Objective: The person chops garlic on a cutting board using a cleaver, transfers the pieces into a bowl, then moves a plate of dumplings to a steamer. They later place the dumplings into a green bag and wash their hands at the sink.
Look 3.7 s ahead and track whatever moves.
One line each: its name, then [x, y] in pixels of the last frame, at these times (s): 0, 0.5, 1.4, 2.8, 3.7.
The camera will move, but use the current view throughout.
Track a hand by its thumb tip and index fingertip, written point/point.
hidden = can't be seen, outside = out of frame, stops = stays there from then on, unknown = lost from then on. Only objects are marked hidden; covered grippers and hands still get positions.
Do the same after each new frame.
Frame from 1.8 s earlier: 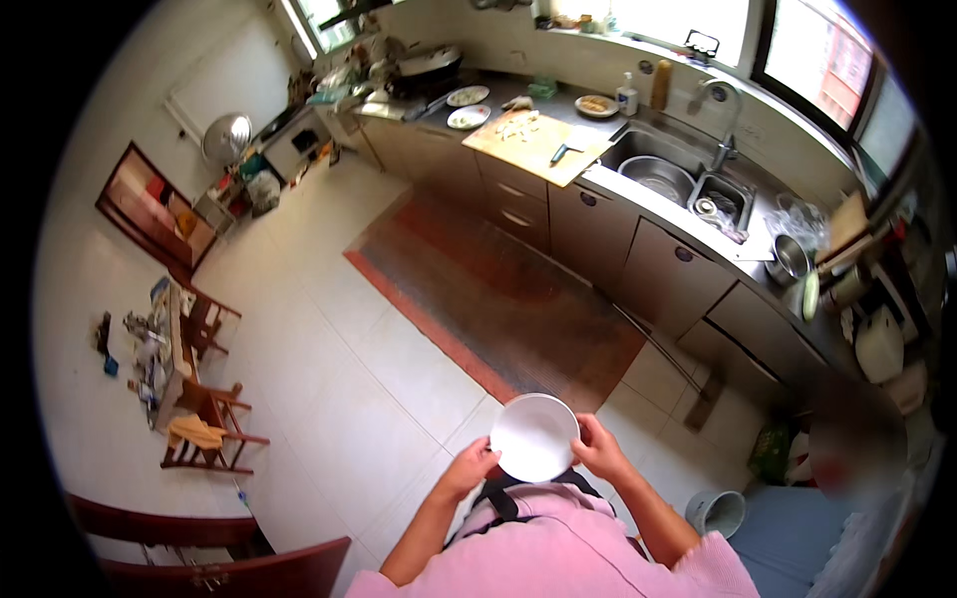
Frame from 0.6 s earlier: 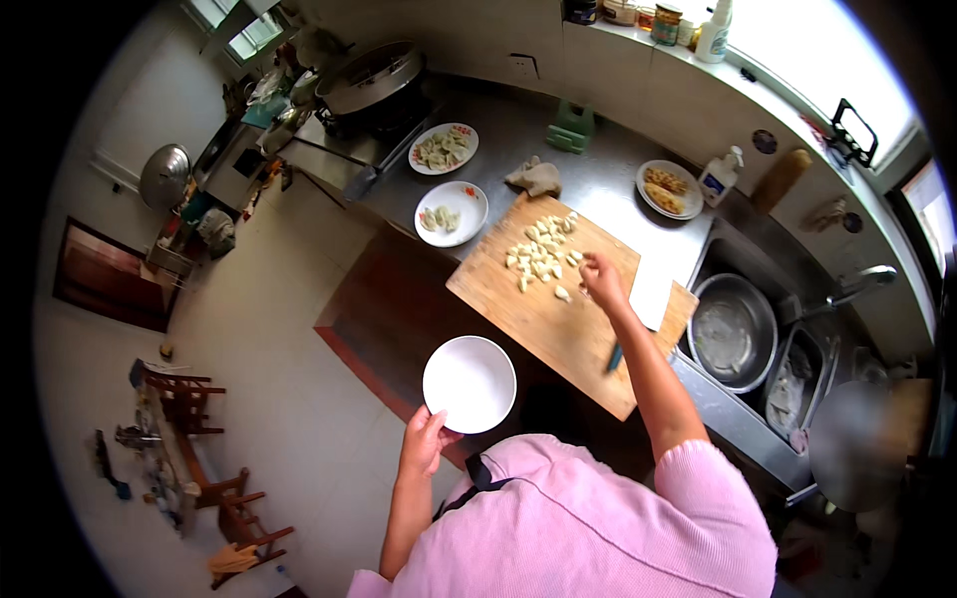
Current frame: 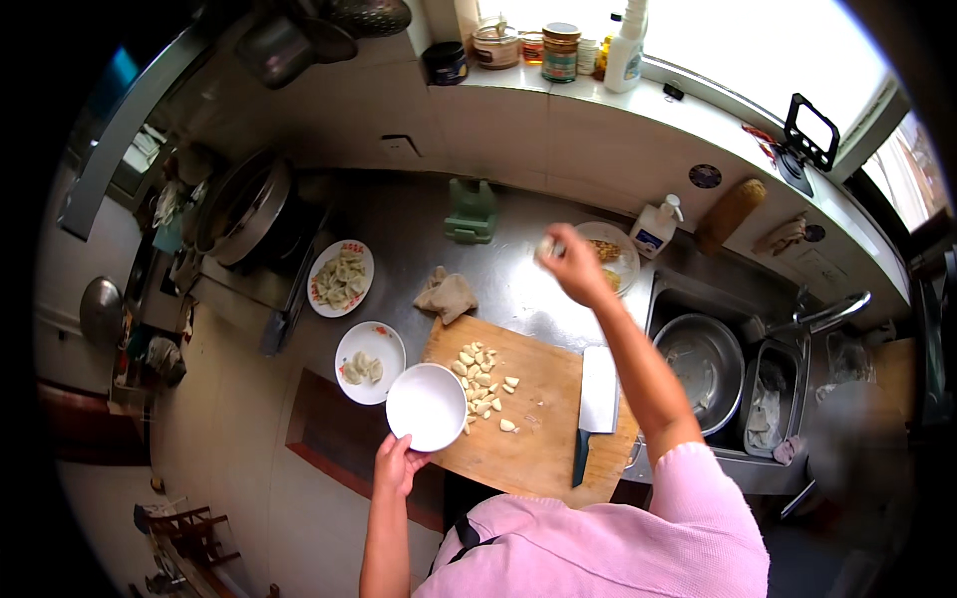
white bowl: [426, 407] [436, 339] [438, 332] stops
cleaver with blue handle: [595, 404] [595, 404] [607, 399] [580, 446] [535, 389]
garlic bulb: [547, 247] [642, 108] hidden hidden hidden
left hand: [409, 436]/[412, 427] [420, 367]/[423, 361] [448, 403]/[437, 384] [501, 411]/[507, 395] [467, 399]/[455, 371]
right hand: [538, 255]/[544, 231] [643, 109]/[646, 98] [577, 449]/[587, 444] [571, 486]/[572, 495] [558, 431]/[571, 429]

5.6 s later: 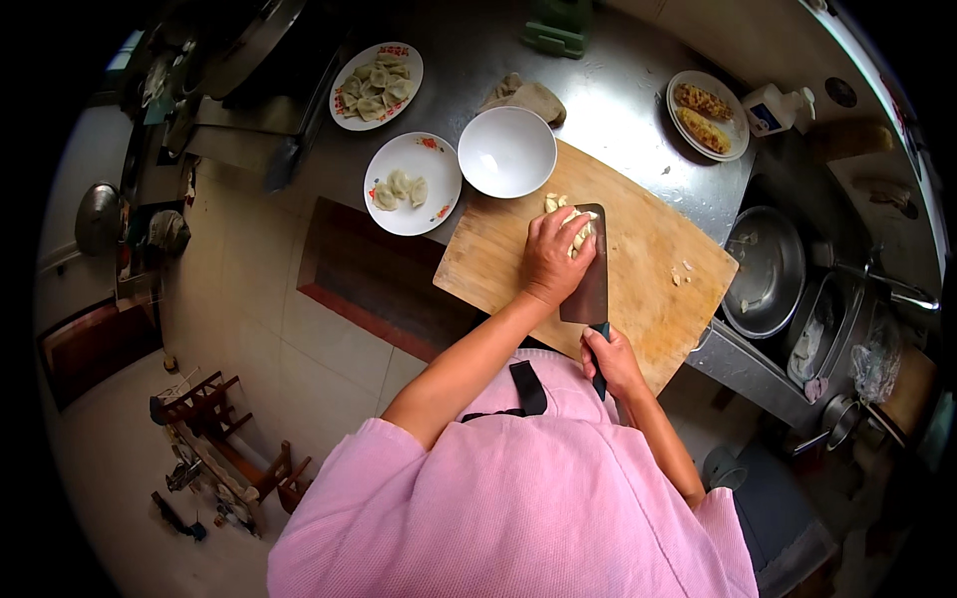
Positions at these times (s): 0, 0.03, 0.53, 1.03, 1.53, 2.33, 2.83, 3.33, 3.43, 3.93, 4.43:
cleaver with blue handle: [588, 278] [587, 275] [549, 188] [556, 185] [615, 240] [604, 273] [561, 283] [549, 215] [547, 210] [614, 271] [616, 275]
pile of peeled garlic pieces: [576, 229] [574, 227] [522, 159] [511, 156] stops
left hand: [587, 238]/[586, 216] [587, 237]/[587, 215] [519, 127]/[517, 124] [545, 151]/[545, 134] [489, 207]/[490, 199] [531, 254]/[521, 219] [539, 244]/[536, 225] [535, 173]/[523, 148] [526, 157]/[521, 136] [516, 149]/[517, 143] [515, 140]/[524, 137]
right hand: [586, 328]/[586, 342] [586, 329]/[587, 342] [548, 232]/[550, 247] [559, 237]/[555, 250] [647, 295]/[654, 289] [616, 308]/[616, 321] [567, 316]/[566, 330] [545, 264]/[548, 278] [545, 258]/[550, 268] [602, 322]/[601, 329] [606, 327]/[602, 331]

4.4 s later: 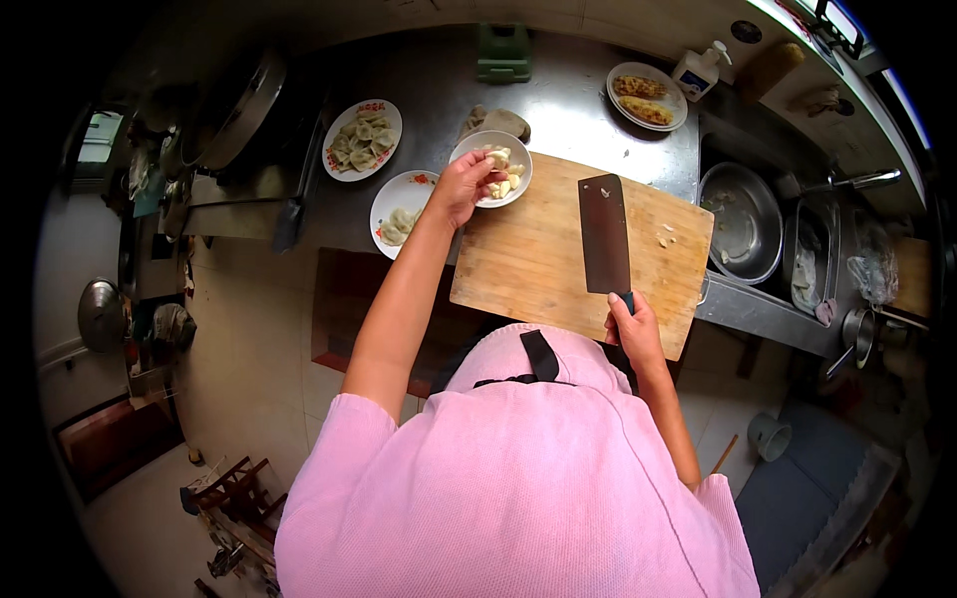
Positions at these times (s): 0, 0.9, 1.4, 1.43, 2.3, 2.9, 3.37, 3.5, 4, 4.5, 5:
cleaver with blue handle: [607, 248] [606, 256] [603, 258] [605, 260] [603, 259] [614, 262] [633, 254] [632, 264] [634, 246] stops
small garlic clove with skin: hidden hidden hidden hidden hidden [515, 177] [576, 213] [589, 223] [590, 239] [580, 246] [578, 251]
left hand: [491, 158]/[498, 155] [471, 168]/[472, 162] [482, 177]/[487, 174] [483, 176]/[488, 174] [489, 176]/[492, 175] [519, 174]/[521, 180] [571, 212]/[573, 218] [584, 222]/[587, 229] [583, 237]/[588, 246] [574, 248]/[576, 249] [571, 252]/[573, 255]
right hand: [612, 295]/[609, 301] [610, 302]/[611, 312] [608, 304]/[611, 316] [609, 305]/[612, 317] [611, 304]/[614, 316] [618, 306]/[619, 318] [631, 317]/[644, 301] [628, 319]/[643, 305] [599, 254]/[603, 238] [588, 253]/[590, 245] [585, 259]/[587, 249]

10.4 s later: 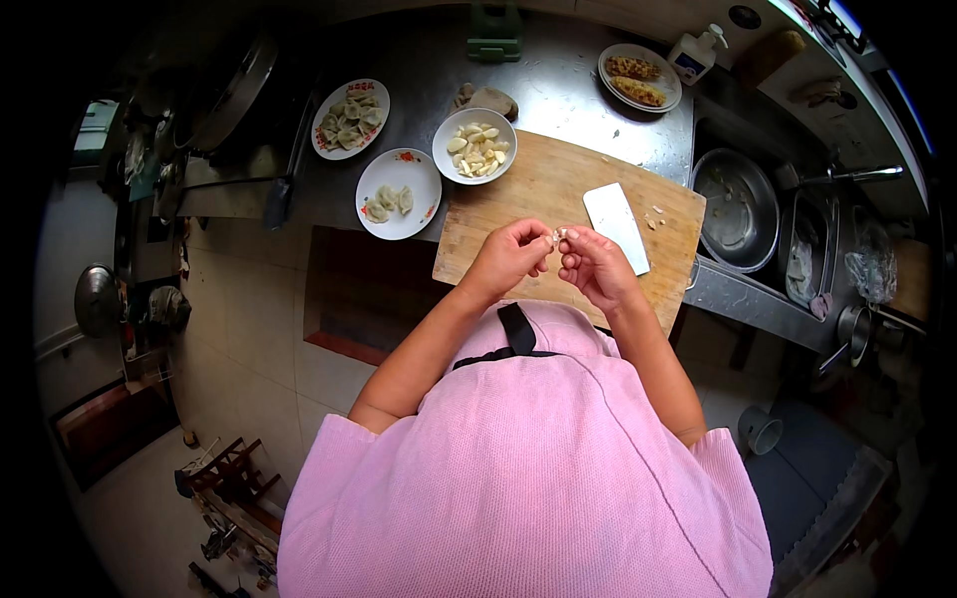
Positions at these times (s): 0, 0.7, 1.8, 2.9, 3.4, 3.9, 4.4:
cleaver with blue handle: [618, 232] [618, 232] [618, 232] [618, 232] [618, 232] [617, 245] [579, 207]
small garlic clove with skin: [559, 235] [541, 184] hidden hidden hidden hidden hidden
left hand: [550, 237]/[551, 243] [517, 249]/[521, 242] [562, 285]/[586, 297] [501, 276]/[516, 258] [473, 261]/[523, 294] [471, 266]/[457, 273] [483, 269]/[489, 265]
right hand: [574, 232]/[562, 234] [551, 182]/[546, 173] [604, 185]/[579, 188] [465, 338]/[430, 321] [619, 243]/[627, 230] [624, 316]/[636, 307] [587, 267]/[591, 281]

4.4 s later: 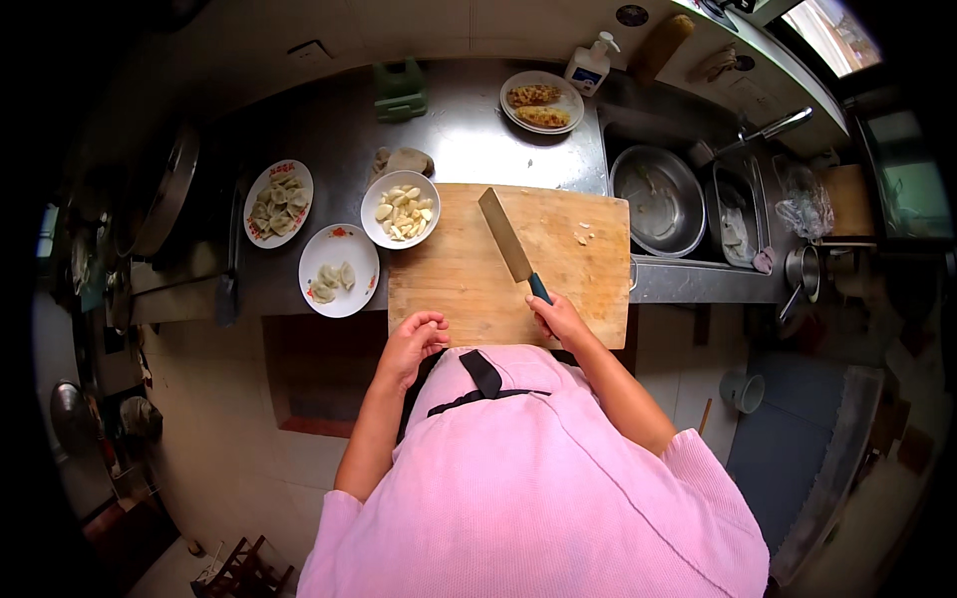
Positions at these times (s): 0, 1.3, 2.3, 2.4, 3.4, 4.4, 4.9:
cleaver with blue handle: [510, 245] [491, 299] [573, 298] [580, 290] [543, 256] stops
left hand: [434, 325]/[439, 321] [429, 312]/[435, 311] [419, 319]/[425, 318] [417, 319]/[423, 317] [462, 342]/[468, 338] [462, 303]/[478, 300] [463, 310]/[490, 312]
right hand: [531, 298]/[538, 309] [528, 342]/[538, 347] [596, 349]/[604, 355] [602, 341]/[610, 348] [581, 301]/[587, 293] [483, 309]/[481, 292] [424, 369]/[418, 335]

